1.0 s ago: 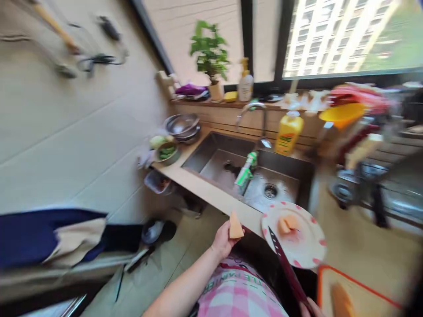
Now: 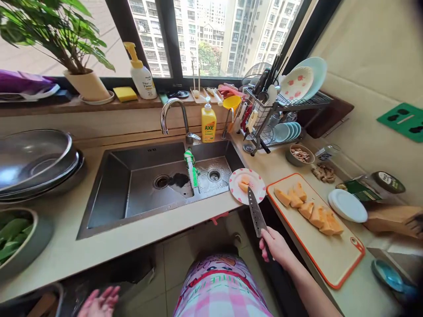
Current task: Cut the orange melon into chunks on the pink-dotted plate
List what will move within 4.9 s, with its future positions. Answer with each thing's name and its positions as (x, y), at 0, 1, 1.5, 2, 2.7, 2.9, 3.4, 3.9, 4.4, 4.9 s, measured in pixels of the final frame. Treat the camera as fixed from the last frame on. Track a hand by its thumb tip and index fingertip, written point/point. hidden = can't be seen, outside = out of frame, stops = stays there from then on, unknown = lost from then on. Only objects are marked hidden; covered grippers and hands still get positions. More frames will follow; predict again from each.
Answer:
kitchen knife with perforated blade and black handle: (258, 220) (257, 212) (259, 206) (270, 190) (271, 182) (271, 182) (268, 182) (284, 205) (303, 232) (328, 250)
left hand: (120, 291)/(114, 288) (176, 264)/(174, 261) (177, 264)/(175, 262) (193, 254)/(189, 253) (227, 243)/(221, 244) (228, 236)/(222, 237) (230, 217)/(226, 218) (232, 207)/(229, 206) (267, 214)/(267, 211) (277, 196)/(279, 195)
right hand: (261, 230)/(262, 239) (260, 222)/(258, 229) (265, 223)/(263, 224) (283, 202)/(284, 208) (284, 187)/(284, 192) stops

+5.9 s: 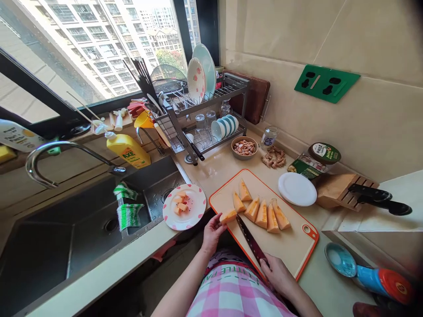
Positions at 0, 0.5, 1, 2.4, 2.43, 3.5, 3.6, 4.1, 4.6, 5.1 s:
kitchen knife with perforated blade and black handle: (253, 244) (251, 241) (264, 249) (262, 265) (262, 265) (264, 265) (264, 264) (260, 264) (254, 264) (271, 274)
orange melon wedge: (228, 217) (224, 215) (234, 223) (251, 236) (251, 236) (249, 234) (249, 234) (250, 232) stops
left hand: (226, 225)/(221, 214) (219, 215)/(218, 211) (229, 221)/(231, 215) (243, 240)/(244, 236) (243, 240)/(244, 236) (241, 238)/(240, 234) (242, 238)/(239, 234) (243, 237)/(239, 234) (242, 236)/(237, 234) (246, 238)/(242, 228)
right hand: (261, 258)/(257, 265) (260, 256)/(257, 264) (271, 267)/(269, 273) (269, 297)/(263, 295) (269, 297)/(264, 296) (270, 297)/(264, 294) (270, 298)/(265, 295) (267, 296)/(263, 298) (264, 294)/(259, 297) (280, 306)/(272, 304)

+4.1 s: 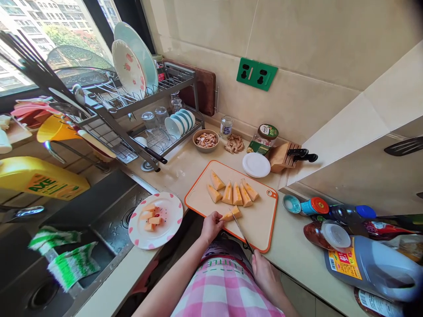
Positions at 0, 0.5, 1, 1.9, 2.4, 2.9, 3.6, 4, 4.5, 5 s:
kitchen knife with perforated blade and black handle: (244, 236) (240, 238) (254, 238) (238, 225) (160, 243) (149, 248) (151, 243) (157, 240) (160, 240) (157, 239)
orange melon wedge: (231, 214) (231, 214) (233, 214) (202, 220) (147, 234) (130, 239) (135, 238) (140, 234) (138, 236) (141, 233)
left hand: (226, 221)/(222, 220) (224, 221)/(219, 221) (228, 220)/(223, 214) (195, 218)/(199, 214) (136, 234)/(150, 227) (119, 236)/(135, 230) (128, 236)/(134, 231) (130, 235)/(138, 228) (138, 233)/(141, 232) (139, 230)/(142, 230)
right hand: (255, 256)/(252, 260) (252, 256)/(249, 261) (265, 257)/(259, 260) (245, 235)/(243, 241) (178, 245)/(178, 250) (165, 246)/(165, 252) (170, 228)/(171, 234) (175, 227)/(175, 231) stops

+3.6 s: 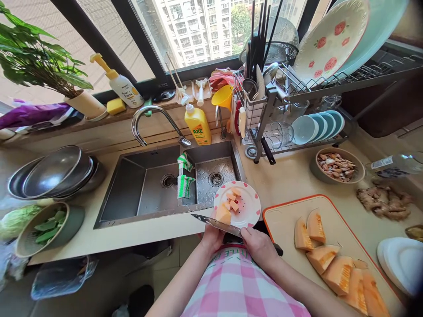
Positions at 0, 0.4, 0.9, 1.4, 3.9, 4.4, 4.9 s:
kitchen knife with perforated blade and black handle: (228, 228) (231, 228) (231, 227) (230, 224) (231, 222) (229, 221) (236, 215)
right hand: (247, 233)/(245, 238) (250, 234)/(247, 237) (247, 234)/(245, 236) (246, 231)/(244, 234) (242, 228)/(239, 231) (243, 230)/(239, 232) (245, 225)/(243, 228)

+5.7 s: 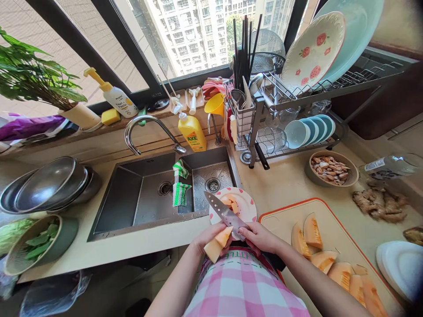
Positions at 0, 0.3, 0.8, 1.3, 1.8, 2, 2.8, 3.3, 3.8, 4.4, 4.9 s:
kitchen knife with perforated blade and black handle: (231, 218) (239, 215) (234, 222) (240, 216) (234, 220) (232, 216) (227, 211) (223, 216) (224, 214) (229, 215) (220, 222)
orange melon wedge: (218, 244) (218, 234) (222, 235) (227, 225) (227, 229) (226, 226) (223, 221) (221, 226) (221, 225) (217, 229) hidden
left hand: (229, 224)/(233, 231) (211, 212)/(230, 222) (222, 224)/(229, 230) (221, 218)/(228, 219) (221, 222)/(227, 225) (219, 221)/(226, 222) (216, 222)/(220, 218) (215, 224)/(222, 222) (218, 224)/(225, 221) (214, 222)/(216, 221) unknown
right hand: (238, 228)/(245, 239) (241, 225)/(245, 235) (239, 232)/(246, 242) (241, 224)/(245, 237) (237, 229)/(242, 238) (234, 226)/(238, 236) (226, 223)/(230, 234) (223, 227)/(225, 237) (223, 227)/(222, 231) (233, 231)/(232, 225) (227, 233)/(226, 240)

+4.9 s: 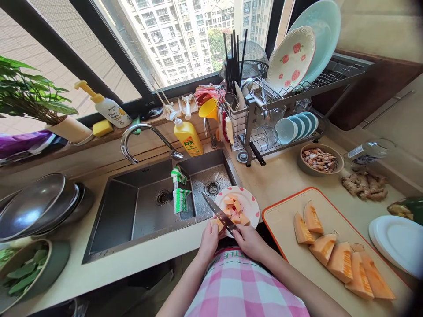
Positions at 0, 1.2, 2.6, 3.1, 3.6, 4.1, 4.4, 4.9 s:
kitchen knife with perforated blade and black handle: (226, 220) (233, 218) (225, 281) outside outside (315, 259) (305, 258) (304, 258)
orange melon wedge: (303, 231) (303, 231) (303, 231) (303, 231) (300, 240) (298, 264) (298, 262) (295, 259)
right hand: (234, 230)/(234, 237) (243, 233)/(242, 238) (227, 309)/(232, 314) outside outside (330, 296)/(319, 290) (316, 284)/(309, 281) (317, 286)/(310, 283)

